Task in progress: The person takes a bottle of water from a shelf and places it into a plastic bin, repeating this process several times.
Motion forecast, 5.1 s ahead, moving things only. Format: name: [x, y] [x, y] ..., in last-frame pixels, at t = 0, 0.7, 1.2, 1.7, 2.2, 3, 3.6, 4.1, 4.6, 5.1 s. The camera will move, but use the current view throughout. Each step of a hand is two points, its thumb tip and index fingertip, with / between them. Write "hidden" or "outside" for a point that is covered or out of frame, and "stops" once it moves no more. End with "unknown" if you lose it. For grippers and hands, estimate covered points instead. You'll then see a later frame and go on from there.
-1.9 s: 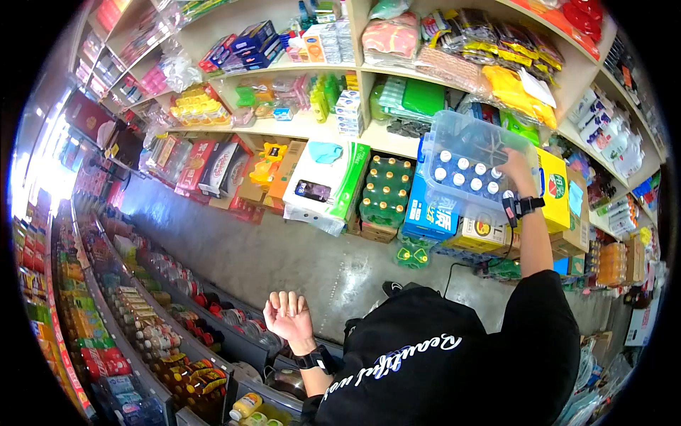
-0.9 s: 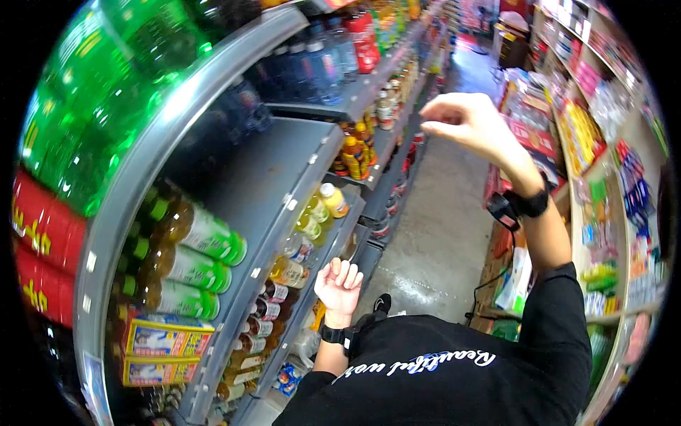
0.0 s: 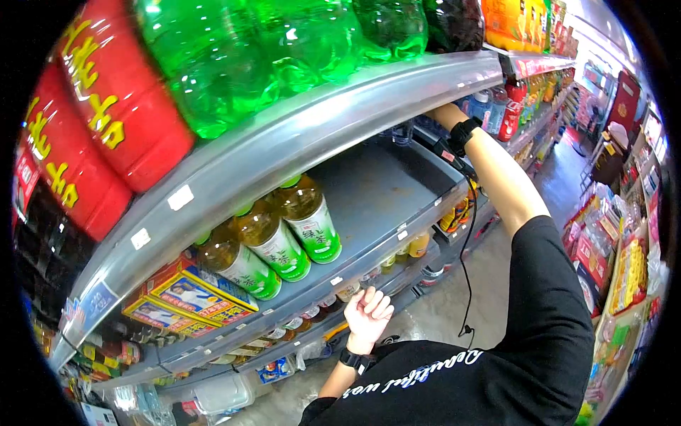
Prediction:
clear water bottle with white cap: [402, 130] [537, 179] hidden hidden hidden hidden hidden hidden hidden hidden
left hand: [361, 291]/[362, 305] [427, 285]/[422, 298] [500, 321]/[490, 330] [530, 364]/[521, 368] [532, 365]/[524, 369] [521, 366]/[512, 371] [503, 334]/[495, 342] [435, 301]/[428, 315] [374, 288]/[375, 304] [359, 277]/[361, 294]
right hand: [405, 96]/[401, 80] [560, 159]/[569, 169] unknown

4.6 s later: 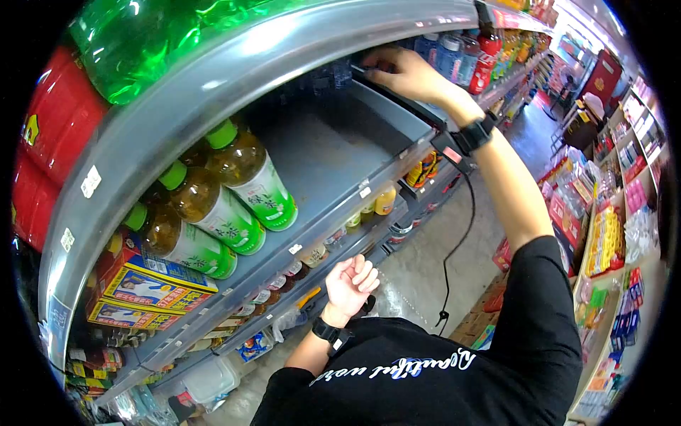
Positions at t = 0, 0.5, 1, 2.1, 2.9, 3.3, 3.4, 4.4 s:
clear water bottle with white cap: [340, 72] [349, 71] [360, 70] hidden outside outside outside hidden
left hand: [350, 259]/[353, 275] [334, 249]/[338, 266] [366, 260]/[367, 277] [566, 289]/[553, 299] [540, 357]/[532, 362] [537, 358]/[529, 363] [536, 361]/[528, 365] [509, 336]/[500, 344]
right hand: [368, 77]/[365, 64] [332, 62]/[328, 39] [376, 79]/[370, 47] unknown

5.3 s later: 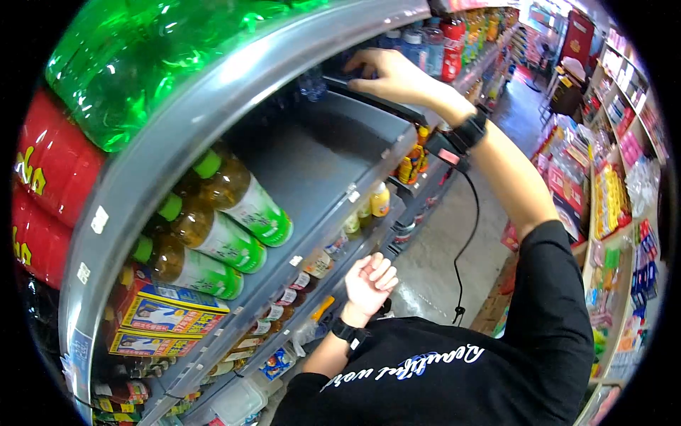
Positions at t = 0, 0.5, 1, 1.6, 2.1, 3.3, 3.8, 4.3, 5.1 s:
clear water bottle with white cap: [312, 83] [333, 84] [353, 85] [636, 282] hidden outside hidden hidden hidden
left hand: [369, 255]/[368, 271] [351, 240]/[353, 254] [376, 245]/[376, 260] [480, 279]/[472, 289] [516, 313]/[511, 318] [510, 305]/[505, 312] [489, 285]/[485, 294] [398, 263]/[397, 279] [360, 232]/[363, 247]
right hand: [353, 85]/[352, 70] [314, 79]/[303, 55] [365, 97]/[366, 67] [618, 291]/[639, 284] unknown

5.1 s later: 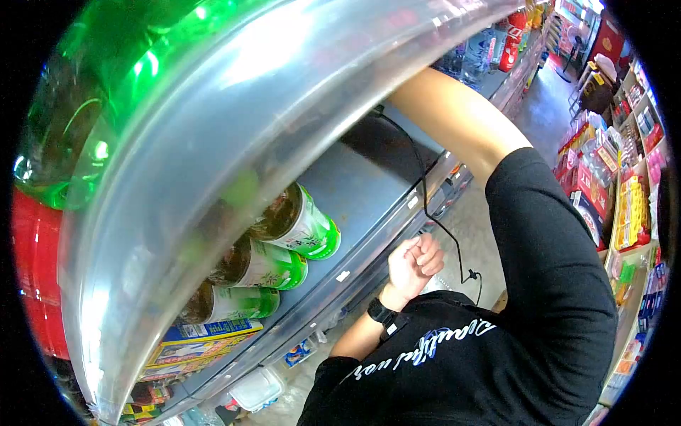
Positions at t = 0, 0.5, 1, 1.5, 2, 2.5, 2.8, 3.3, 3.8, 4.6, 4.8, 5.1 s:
clear water bottle with white cap: hidden hidden [608, 224] outside outside outside outside outside stops
left hand: [415, 236]/[418, 252] [432, 233]/[430, 250] [497, 266]/[489, 277] [540, 311]/[533, 317] [543, 321]/[538, 327] [535, 317]/[531, 323] [533, 314]/[528, 321] [527, 303]/[524, 309] [491, 276]/[483, 290] [347, 298]/[356, 318] [338, 302]/[347, 322] [352, 301]/[356, 324]
right hand: [305, 75]/[290, 51] [337, 85]/[323, 46] [627, 261]/[648, 240] unknown

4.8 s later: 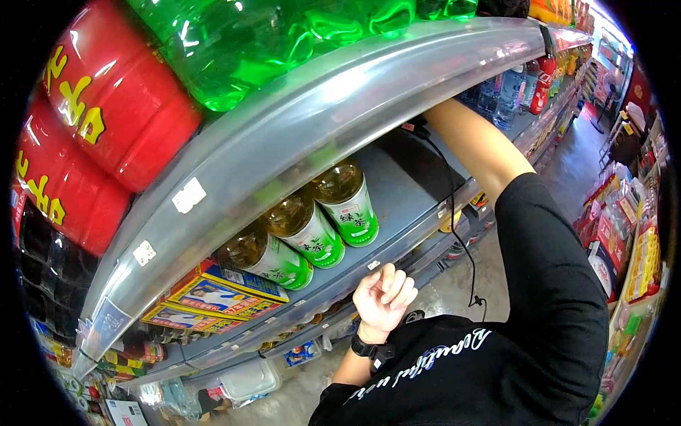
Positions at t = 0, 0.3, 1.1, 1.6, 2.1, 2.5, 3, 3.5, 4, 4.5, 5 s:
clear water bottle with white cap: hidden hidden [636, 337] hidden hidden hidden outside hidden hidden hidden hidden
left hand: [376, 271]/[380, 291] [388, 270]/[388, 292] [511, 323]/[498, 336] [540, 359]/[530, 366] [549, 382]/[542, 386] [545, 372]/[538, 377] [543, 370]/[536, 374] [543, 356]/[534, 363] [499, 310]/[490, 322] [443, 282]/[440, 296] [428, 264]/[430, 276]
right hand: [362, 92]/[359, 71] [383, 96]/[379, 67] unknown

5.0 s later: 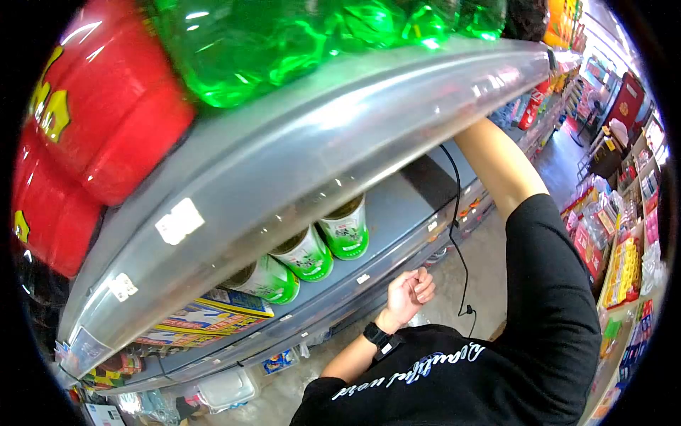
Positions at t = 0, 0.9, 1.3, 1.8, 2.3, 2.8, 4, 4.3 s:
clear water bottle with white cap: hidden hidden [588, 210] hidden hidden outside hidden hidden
left hand: [414, 270]/[415, 282] [406, 278]/[407, 289] [475, 294]/[472, 304] [522, 341]/[518, 345] [527, 357]/[524, 360] [521, 353]/[518, 358] [503, 344]/[499, 350] [487, 326]/[480, 333]
right hand: [394, 95]/[389, 71] [402, 102]/[396, 71] [575, 228]/[600, 208] unknown

